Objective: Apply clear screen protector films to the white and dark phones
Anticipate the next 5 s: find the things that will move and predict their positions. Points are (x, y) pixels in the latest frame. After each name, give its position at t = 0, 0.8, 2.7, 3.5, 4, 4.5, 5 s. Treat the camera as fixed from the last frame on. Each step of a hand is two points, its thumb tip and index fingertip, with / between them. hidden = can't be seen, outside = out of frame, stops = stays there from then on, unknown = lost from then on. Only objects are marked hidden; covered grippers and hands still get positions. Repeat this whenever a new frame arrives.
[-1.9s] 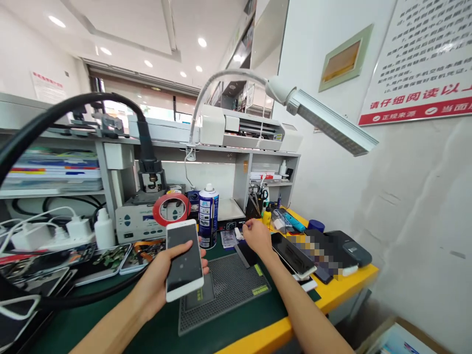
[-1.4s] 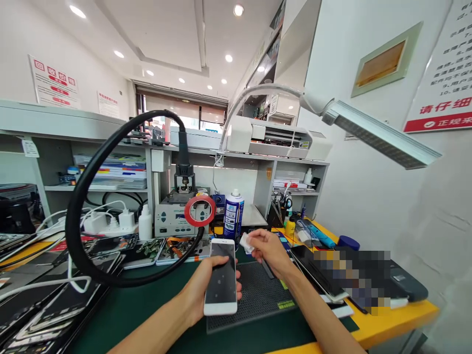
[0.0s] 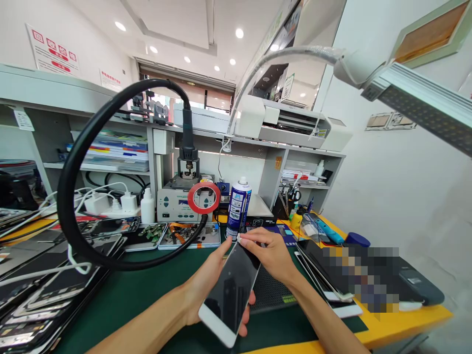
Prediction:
white smartphone: (231, 291) (228, 281) (222, 274) stops
small white cleaning wipe: (239, 238) (238, 234) (246, 212) (245, 181) (238, 180) stops
left hand: (233, 237)/(251, 279) (231, 236)/(247, 269) (216, 237)/(233, 256) stops
right hand: (243, 240)/(237, 236) (247, 237)/(239, 233) (251, 209)/(248, 206) (241, 174)/(245, 179) (237, 176)/(240, 179) stops

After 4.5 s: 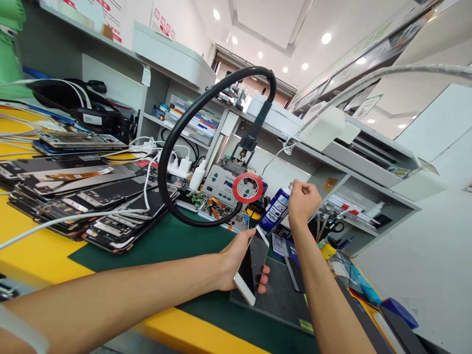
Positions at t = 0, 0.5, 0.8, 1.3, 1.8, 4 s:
small white cleaning wipe: (291, 187) (292, 186) (298, 187) (250, 254) (248, 265) (237, 283)
left hand: (253, 228)/(268, 255) (255, 228)/(268, 256) (254, 230)/(266, 254) (255, 231)/(259, 251) (258, 233)/(259, 255) (259, 235)/(255, 250)
right hand: (298, 181)/(294, 185) (297, 182)/(295, 183) (303, 180)/(301, 181) (251, 264)/(245, 261) (251, 268)/(246, 267) (243, 291)/(239, 298)

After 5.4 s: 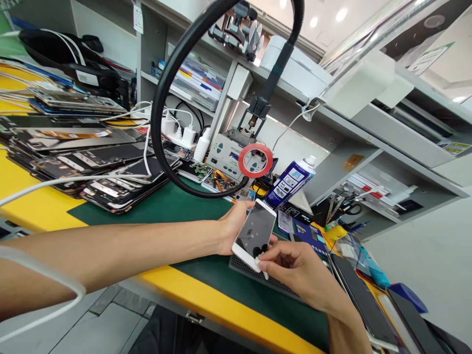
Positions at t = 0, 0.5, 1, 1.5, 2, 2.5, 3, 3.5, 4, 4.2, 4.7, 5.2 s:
white smartphone: (254, 236) (255, 237) (257, 239) (257, 244) (257, 250) (257, 253) (256, 253) (258, 240) (257, 240) (256, 240) (255, 242) (254, 237)
small white cleaning wipe: (261, 267) (266, 250) (281, 229) (284, 228) (281, 225) (280, 220) (265, 228) (237, 250) (233, 264) (236, 277) (247, 285) (249, 276)
left hand: (256, 204)/(268, 223) (260, 205)/(269, 224) (262, 207)/(283, 237) (267, 209)/(282, 242) (270, 216)/(285, 252) (273, 221)/(284, 254) (270, 208)/(282, 253) (272, 208)/(273, 235) (268, 207)/(266, 231) (267, 207)/(269, 232) (260, 204)/(273, 235) unknown
right hand: (261, 263)/(259, 270) (266, 244)/(265, 250) (279, 224)/(280, 228) (284, 220)/(284, 225) (285, 220)/(280, 222) (284, 222)/(280, 214) (267, 228)/(260, 227) (241, 260)/(228, 262) (239, 274)/(228, 278) (247, 283)/(236, 290) (257, 289)/(250, 297) (254, 278)/(250, 282)

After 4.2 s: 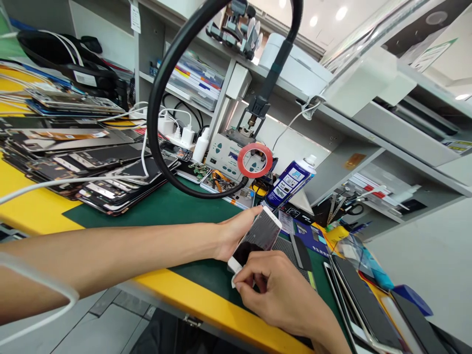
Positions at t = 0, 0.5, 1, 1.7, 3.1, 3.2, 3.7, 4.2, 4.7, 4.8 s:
white smartphone: (255, 242) (254, 244) (253, 239) (252, 232) (264, 245) (264, 247) (267, 251) (263, 252) (265, 228) (264, 226)
small white cleaning wipe: (235, 280) (245, 288) (248, 279) (254, 250) (292, 215) (291, 214) (297, 216) (280, 222) (257, 237) (258, 236)
right hand: (245, 286)/(235, 294) (256, 292)/(249, 301) (253, 281)/(249, 285) (258, 249)/(255, 254) (297, 218)/(288, 216) (295, 218)/(287, 217) (295, 219)/(285, 214) (276, 229)/(267, 225) (255, 246)/(246, 240) (254, 247)/(246, 241)

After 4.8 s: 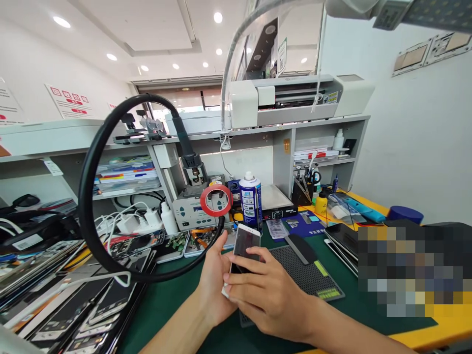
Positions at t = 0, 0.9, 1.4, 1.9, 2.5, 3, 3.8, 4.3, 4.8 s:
white smartphone: (243, 263) (226, 249) (228, 246) (246, 260) (232, 247) (232, 247) (234, 247) (237, 248) (233, 247)
small white cleaning wipe: (225, 290) (240, 262) (265, 250) (279, 257) stops
left hand: (231, 233)/(246, 252) (221, 233)/(238, 229) (219, 225)/(239, 223) (244, 236)/(261, 241) (218, 227)/(245, 230) (219, 229)/(243, 229) (228, 232)/(239, 223) (239, 237)/(237, 222) (235, 233)/(235, 220)
right hand: (237, 296)/(225, 298) (252, 276)/(236, 273) (267, 247)/(268, 254) (267, 233)/(260, 226) (255, 260)/(249, 263) (249, 277)/(243, 274) (243, 277)/(240, 255) (245, 300)/(244, 258) (259, 281)/(252, 262)

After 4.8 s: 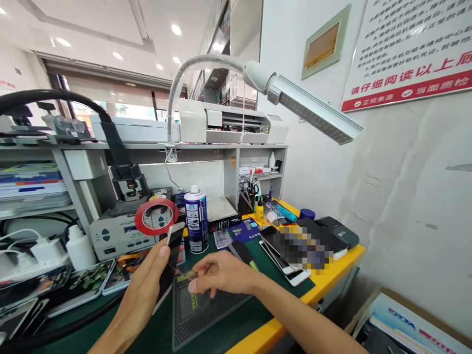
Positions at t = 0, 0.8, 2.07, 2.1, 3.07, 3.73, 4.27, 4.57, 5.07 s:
white smartphone: (169, 265) (168, 271) (168, 273) (169, 273) (175, 277) (170, 258) (148, 259) (146, 260) (150, 260)
small white cleaning wipe: (221, 266) (221, 266) (221, 266) (221, 266) (221, 266) (221, 266) (205, 260) (182, 268) (171, 280)
left hand: (171, 250)/(175, 236) (165, 245)/(185, 246) (165, 244)/(190, 256) (166, 244)/(190, 256) (172, 244)/(200, 254) (151, 235)/(189, 229) (127, 244)/(163, 229) (121, 246)/(158, 231) (123, 247)/(162, 232)
right hand: (191, 293)/(190, 277) (252, 218)/(238, 224) (238, 210)/(236, 213) (238, 210)/(236, 213) (219, 220)/(217, 226) (214, 235)/(221, 242) (207, 261)/(209, 263) (183, 267)/(179, 272) (173, 285)/(161, 286)

